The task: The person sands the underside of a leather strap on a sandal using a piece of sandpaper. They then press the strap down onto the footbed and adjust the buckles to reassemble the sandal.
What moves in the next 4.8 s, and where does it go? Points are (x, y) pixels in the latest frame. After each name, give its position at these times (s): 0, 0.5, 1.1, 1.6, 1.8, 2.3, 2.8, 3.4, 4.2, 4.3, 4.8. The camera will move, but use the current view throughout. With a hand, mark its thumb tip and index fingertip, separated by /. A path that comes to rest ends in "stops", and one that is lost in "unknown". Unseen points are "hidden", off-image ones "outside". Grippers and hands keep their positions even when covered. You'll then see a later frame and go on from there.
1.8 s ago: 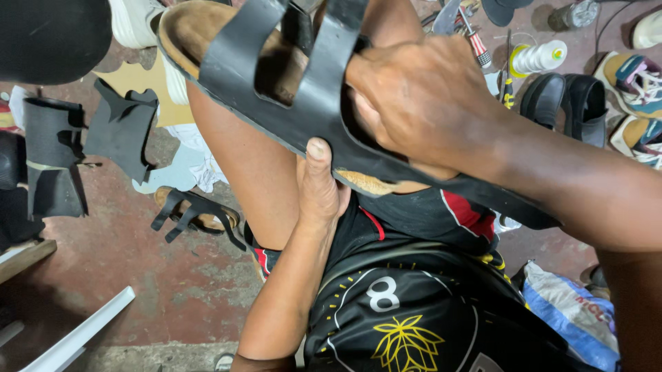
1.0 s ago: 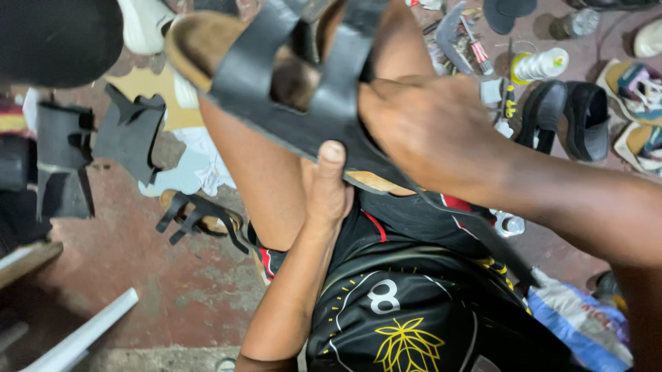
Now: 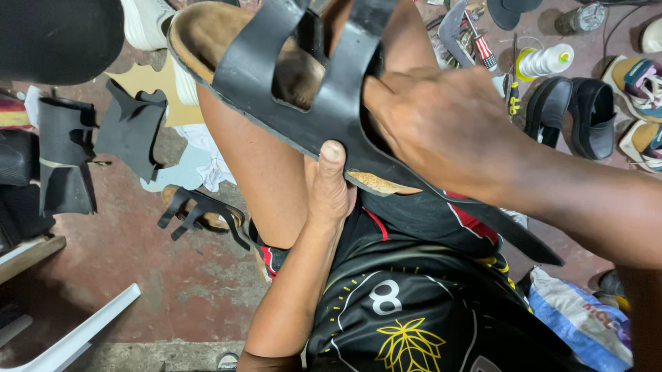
black-strapped cork sandal: (316, 100) (317, 103) (312, 105) (312, 105) (311, 109) stops
red-brown sandpaper piece: hidden hidden (414, 94) (398, 115) (392, 123) hidden hidden (402, 109) (422, 119) (425, 120) (438, 126)
left hand: (329, 151)/(329, 110) (336, 150)/(333, 107) (315, 150)/(334, 109) (326, 151)/(330, 109) (324, 156)/(330, 113) (327, 158)/(331, 117) (338, 157)/(332, 117) (335, 161)/(329, 117) (337, 159)/(332, 115) (336, 161)/(331, 116) (348, 165)/(334, 121)
right hand: (377, 118)/(378, 103) (370, 115)/(370, 96) (386, 99)/(393, 78) (369, 114)/(380, 104) (396, 131)/(407, 120) (388, 142)/(391, 127) (372, 124)/(384, 116) (400, 129)/(412, 115) (382, 124)/(386, 106) (390, 138)/(398, 125) (430, 135)/(426, 116)

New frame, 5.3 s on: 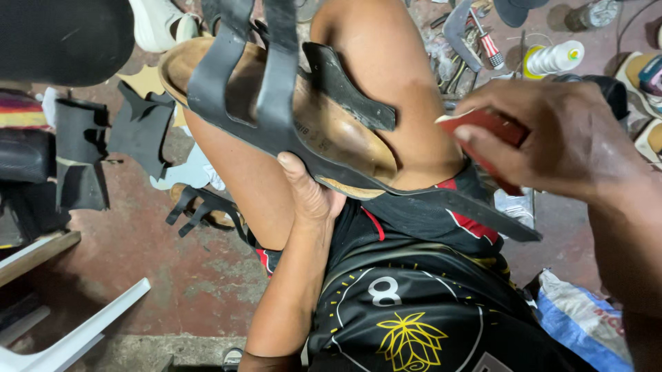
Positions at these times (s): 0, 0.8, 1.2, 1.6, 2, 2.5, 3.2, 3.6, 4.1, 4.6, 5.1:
black-strapped cork sandal: (281, 116) (283, 139) (296, 132) (304, 126) (314, 126) (314, 132) (305, 138) (302, 158) (292, 124) (310, 81) (303, 99)
left hand: (285, 164)/(312, 115) (306, 203)/(321, 120) (318, 188)/(329, 118) (347, 187)/(334, 117) (352, 186)/(340, 128) (367, 187)/(349, 143) (368, 194)/(349, 143) (376, 211)/(367, 134) (268, 177)/(324, 99) (304, 156)/(314, 124) (313, 169)/(313, 139)
right hand: (464, 135)/(464, 111) (390, 108)/(376, 112) (389, 82)/(373, 84) (389, 118)/(379, 103) (405, 95)/(387, 96) (406, 91)/(396, 103) (421, 134)/(401, 118) (417, 148)/(391, 124) (393, 153)/(380, 124) (395, 135)/(410, 88) (384, 142)/(395, 110)

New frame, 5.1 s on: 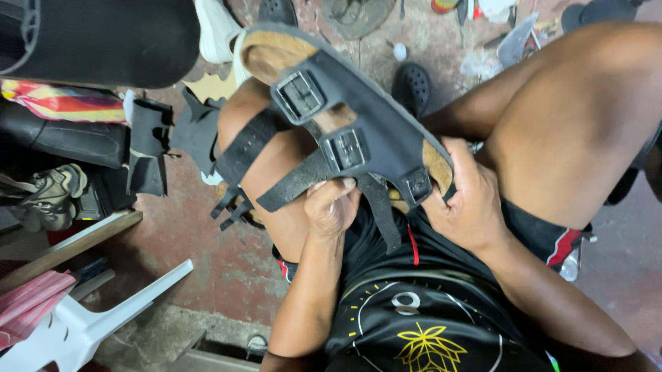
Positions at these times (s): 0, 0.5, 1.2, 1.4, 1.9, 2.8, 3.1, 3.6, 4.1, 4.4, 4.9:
black-strapped cork sandal: (343, 122) (343, 109) (376, 109) (363, 113) (379, 102) (396, 105) (412, 114) (382, 142) (385, 133) (400, 100) (379, 121)
left hand: (345, 186)/(349, 158) (290, 158)/(339, 105) (335, 139)/(268, 75) (314, 128)/(251, 74) (304, 128)/(307, 130) (327, 152)/(320, 141) (306, 170)/(291, 119) (317, 216)/(315, 93) (326, 178)/(305, 79) (274, 143)/(272, 95) (314, 185)/(306, 134)
right hand: (417, 172)/(432, 142) (429, 170)/(406, 156) (431, 169)/(419, 139) (429, 172)/(428, 139) (443, 145)/(435, 117) (437, 148)/(426, 137) (442, 148)/(421, 149) (438, 170)/(421, 162) (441, 167)/(421, 169) (431, 156)/(418, 150) (460, 137)/(462, 112)

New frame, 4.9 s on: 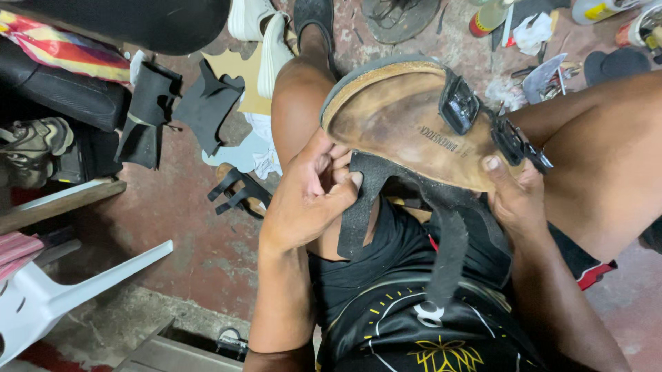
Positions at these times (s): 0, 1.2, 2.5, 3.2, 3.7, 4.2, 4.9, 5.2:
black-strapped cork sandal: (426, 132) (423, 150) (414, 118) (482, 104) (427, 111) (442, 117) (440, 216) (423, 216)
left hand: (358, 182)/(365, 129) (362, 184)/(356, 147) (413, 179)/(418, 187) (450, 192)/(443, 205) (451, 178)/(437, 206) (460, 245)/(447, 245) (469, 170)/(455, 162) (452, 170)/(439, 164)
right hand: (493, 164)/(496, 141) (500, 175)/(509, 141) (497, 144)/(495, 134) (557, 134)/(583, 118) (509, 142)/(511, 132) (520, 136)/(518, 129) (496, 194)/(476, 177) (482, 188)/(468, 161)

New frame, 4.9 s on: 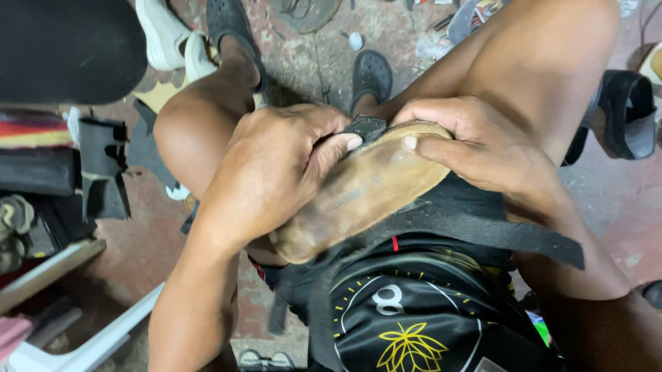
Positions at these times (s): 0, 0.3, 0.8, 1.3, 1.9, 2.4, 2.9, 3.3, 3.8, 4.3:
black-strapped cork sandal: (360, 191) (348, 194) (344, 199) (341, 203) (363, 214) (349, 190) (342, 194) (322, 193) (332, 196) (323, 148)
left hand: (356, 140)/(344, 134) (343, 144)/(334, 140) (336, 170)/(321, 170) (319, 166)/(331, 140) (333, 276)/(322, 247) (318, 228)/(293, 230) (337, 225)/(313, 231) (349, 253)/(331, 265) (333, 238)/(304, 236) (125, 239)/(155, 183)
right hand: (418, 149)/(396, 138) (407, 147)/(388, 123) (395, 167)/(375, 130) (384, 157)/(371, 144) (438, 222)/(416, 181) (452, 241)/(415, 185) (415, 227)/(395, 186) (413, 217)/(408, 184) (410, 177)/(411, 149) (419, 129)/(407, 118)

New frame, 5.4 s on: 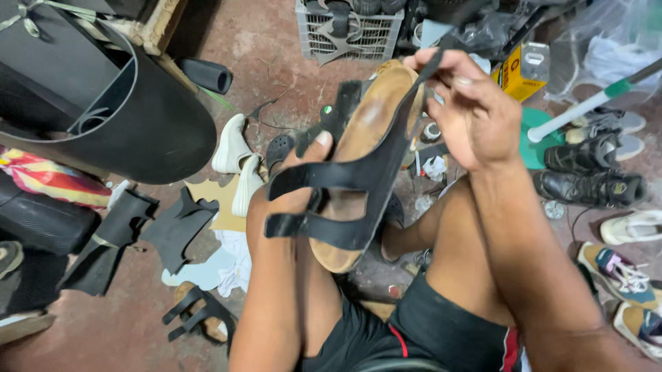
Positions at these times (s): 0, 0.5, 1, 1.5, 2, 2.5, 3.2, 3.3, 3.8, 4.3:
black-strapped cork sandal: (362, 165) (416, 173) (431, 194) (428, 196) (419, 198) (419, 199) (421, 197) (425, 196) (427, 196) (428, 201)
left hand: (329, 148)/(350, 139) (380, 177)/(397, 141) (377, 214)/(421, 172) (375, 233)/(427, 176) (438, 213)/(445, 173) (444, 218)/(449, 176) (440, 219)/(443, 174) (441, 218)/(446, 173) (441, 220)/(445, 178) (440, 219)/(442, 183)
right hand: (458, 77)/(422, 53) (568, 135)/(503, 113) (563, 208)/(534, 180) (542, 192)/(510, 181) (474, 207)/(487, 197) (465, 215)/(475, 203) (461, 232)/(475, 194) (462, 226)/(475, 196) (455, 228)/(468, 193) (449, 225)/(460, 200)

